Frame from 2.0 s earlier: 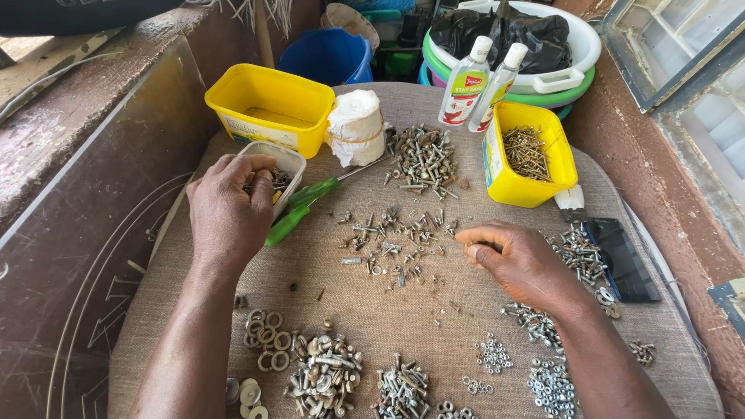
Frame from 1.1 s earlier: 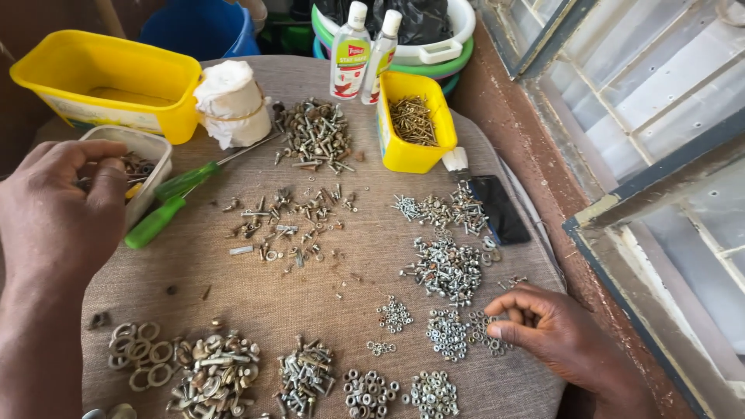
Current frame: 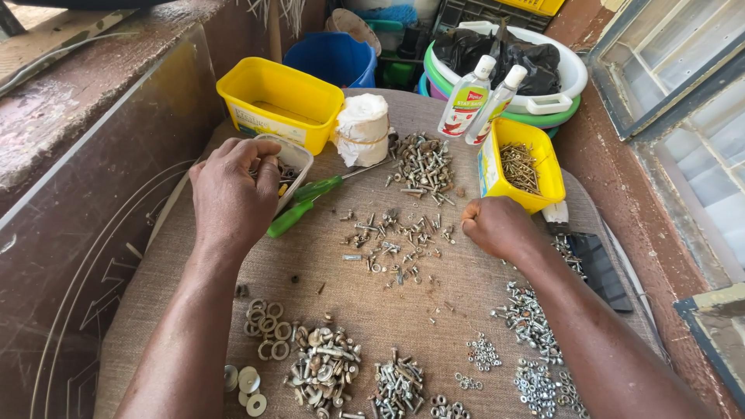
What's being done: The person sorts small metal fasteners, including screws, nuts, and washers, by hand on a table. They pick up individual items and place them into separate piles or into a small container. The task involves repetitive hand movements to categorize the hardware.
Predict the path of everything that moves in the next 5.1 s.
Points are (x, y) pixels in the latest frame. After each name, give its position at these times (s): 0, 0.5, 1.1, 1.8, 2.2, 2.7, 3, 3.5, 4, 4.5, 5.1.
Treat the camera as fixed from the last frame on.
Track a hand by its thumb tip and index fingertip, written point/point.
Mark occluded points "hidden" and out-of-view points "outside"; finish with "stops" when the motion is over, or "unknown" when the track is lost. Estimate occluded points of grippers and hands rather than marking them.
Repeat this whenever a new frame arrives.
small silver nut: (462, 221) (486, 344) hidden hidden hidden hidden hidden hidden hidden hidden hidden
right hand: (467, 225)/(475, 235) (493, 341)/(492, 353) (435, 250)/(437, 254) (426, 240)/(428, 251) (422, 240)/(424, 247) (429, 236)/(433, 251) (438, 216)/(432, 225) (425, 204)/(420, 205) (416, 206)/(414, 207) (423, 218)/(419, 214) (419, 217)/(417, 218)

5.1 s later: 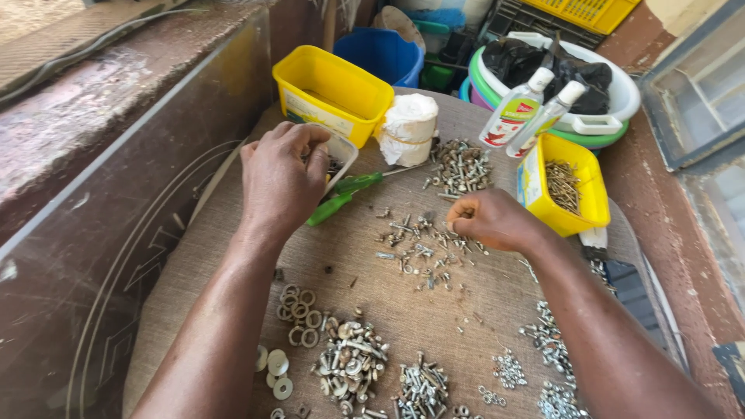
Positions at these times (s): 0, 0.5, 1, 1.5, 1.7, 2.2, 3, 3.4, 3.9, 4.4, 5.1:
small silver lock washer: hidden hidden (477, 272) (543, 386) (507, 408) (493, 401) hidden hidden hidden hidden hidden
right hand: (454, 225)/(452, 226) (436, 227)/(450, 231) (481, 270)/(492, 276) (557, 389)/(552, 390) (519, 412)/(520, 414) (505, 402)/(486, 392) (421, 234)/(411, 235) (412, 225)/(402, 226) (396, 231)/(403, 240) (421, 234)/(425, 243) (418, 230)/(424, 239)

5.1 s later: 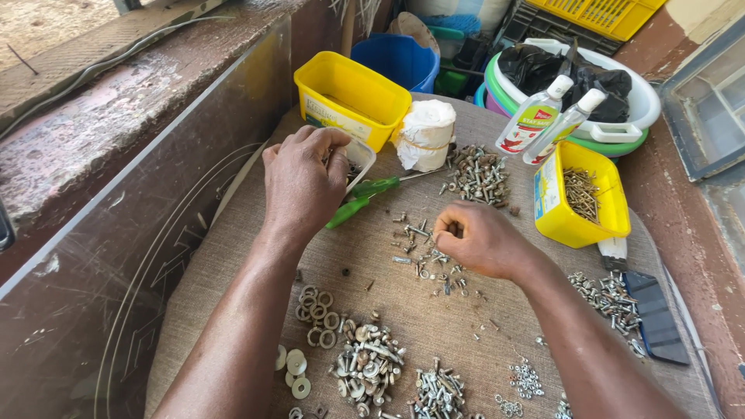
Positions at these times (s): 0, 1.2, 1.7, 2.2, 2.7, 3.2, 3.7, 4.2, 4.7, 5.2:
small silver nut: (435, 241) outside outside outside outside hidden hidden hidden hidden hidden
left hand: (342, 150)/(350, 142) (347, 158)/(354, 146) (345, 156)/(352, 145) (343, 154)/(352, 145) (344, 152)/(353, 143) (351, 155)/(358, 142) (354, 151)/(361, 142) (356, 151)/(362, 142) (404, 210)/(418, 212) (400, 216)/(411, 221)
right hand: (437, 235)/(444, 244) outside outside outside outside outside (558, 346)/(550, 350) (461, 259)/(448, 256) (437, 245)/(429, 246) (426, 233)/(448, 264)

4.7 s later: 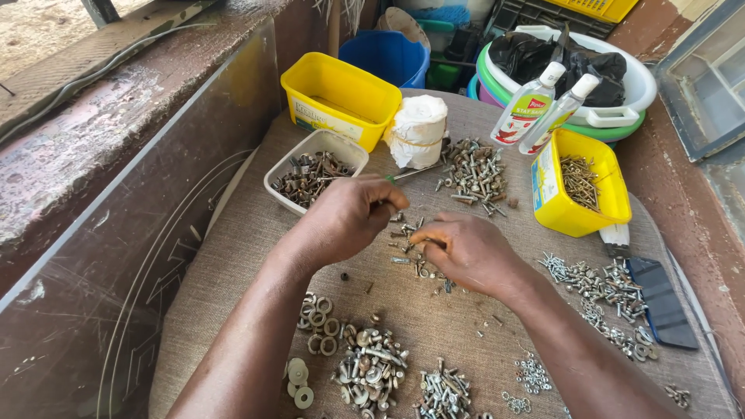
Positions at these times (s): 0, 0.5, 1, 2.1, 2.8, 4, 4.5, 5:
short silver screw: hidden (414, 232) (437, 240) hidden (426, 228) (445, 333) (449, 367) hidden
left hand: (389, 206)/(403, 208) (387, 212)/(398, 217) (385, 210)/(396, 212) (386, 213)/(393, 218) (418, 216)/(425, 224) (397, 208)/(407, 195) (391, 216)/(406, 196) (392, 206)/(405, 194)
right hand: (426, 239)/(418, 241) (414, 228)/(436, 258) (435, 243)/(442, 252) (413, 239)/(415, 240) (440, 218)/(433, 214) (447, 330)/(453, 334) (461, 366)/(451, 364) (468, 251)/(465, 262)

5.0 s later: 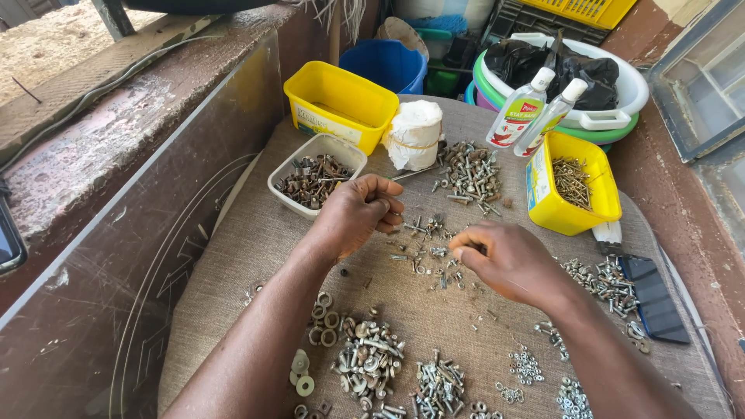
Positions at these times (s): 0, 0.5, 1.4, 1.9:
short metal bolt: hidden (417, 233) (453, 368) (398, 340)
right hand: (459, 246)/(456, 257) (425, 231)/(417, 229) (458, 367)/(453, 370) (405, 338)/(402, 342)

